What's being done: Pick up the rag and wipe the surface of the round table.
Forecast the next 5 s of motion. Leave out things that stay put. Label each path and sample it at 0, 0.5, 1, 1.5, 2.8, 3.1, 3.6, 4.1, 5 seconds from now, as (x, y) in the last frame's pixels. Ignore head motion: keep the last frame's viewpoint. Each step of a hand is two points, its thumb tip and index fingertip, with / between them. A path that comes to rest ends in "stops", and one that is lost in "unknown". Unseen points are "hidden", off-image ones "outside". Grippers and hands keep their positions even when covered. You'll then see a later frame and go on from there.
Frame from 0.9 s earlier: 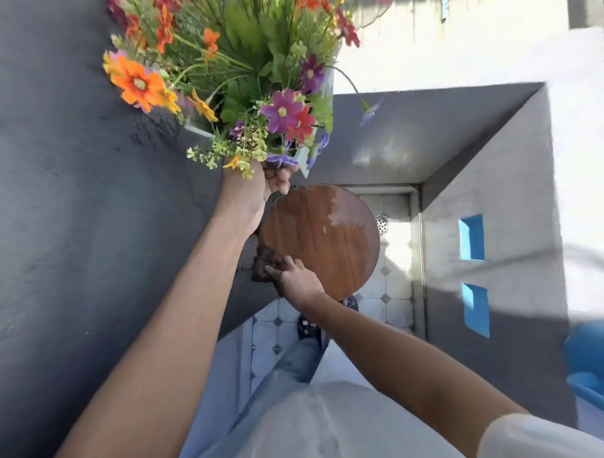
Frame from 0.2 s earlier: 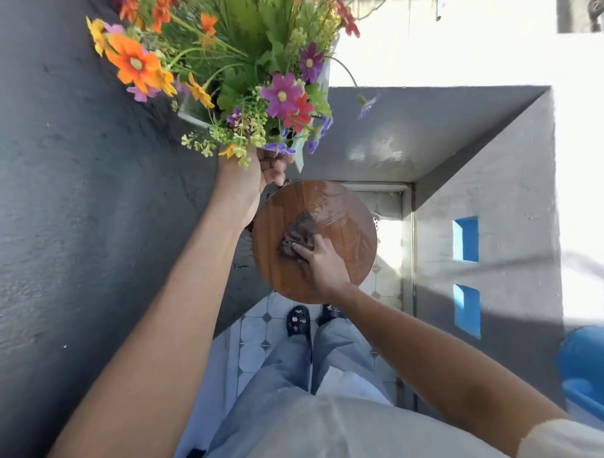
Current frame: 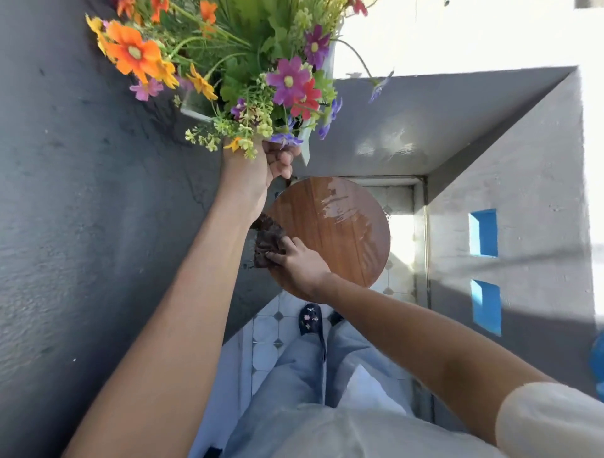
dark brown rag: (268, 241) (329, 181) (328, 228) (300, 245) (299, 262) (348, 269) (336, 260) (297, 248) (266, 247)
white planter with colorful flowers: (245, 68) (242, 79) (251, 83) (270, 120) (271, 134) (267, 130) (266, 107) (256, 75) (246, 84)
left hand: (264, 139)/(290, 136) (265, 148)/(286, 142) (271, 154)/(291, 152) (280, 179)/(301, 177) (282, 191)/(306, 189) (281, 184)/(304, 185) (281, 163)/(304, 163) (271, 139)/(297, 136) (266, 142)/(290, 139)
right hand: (272, 267)/(267, 254) (332, 201)/(326, 183) (334, 251)/(327, 232) (303, 275)/(294, 252) (310, 279)/(305, 259) (356, 288)/(355, 269) (342, 271)/(341, 257) (308, 257)/(304, 243) (285, 256)/(271, 243)

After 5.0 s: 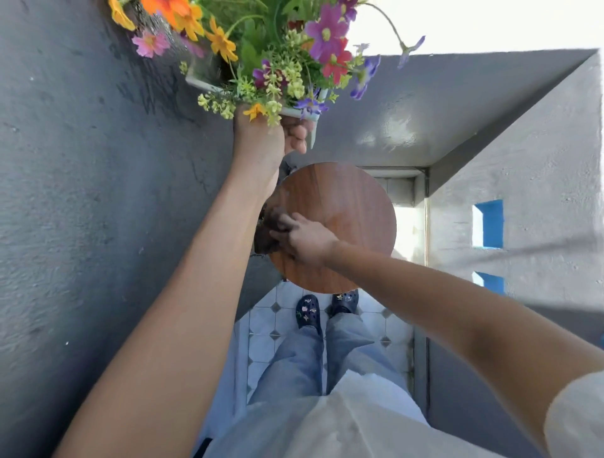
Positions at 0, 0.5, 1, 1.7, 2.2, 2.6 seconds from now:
dark brown rag: (268, 233) (318, 245) (360, 265) (460, 363) outside outside
white planter with colorful flowers: (260, 43) (286, 102) (317, 206) (344, 247) outside outside
left hand: (276, 115)/(302, 111) (295, 177)/(319, 166) (315, 254)/(336, 248) (347, 294)/(350, 272) outside outside
right hand: (288, 243)/(273, 229) (329, 260)/(324, 244) (369, 281)/(367, 267) (485, 367)/(476, 354) outside outside

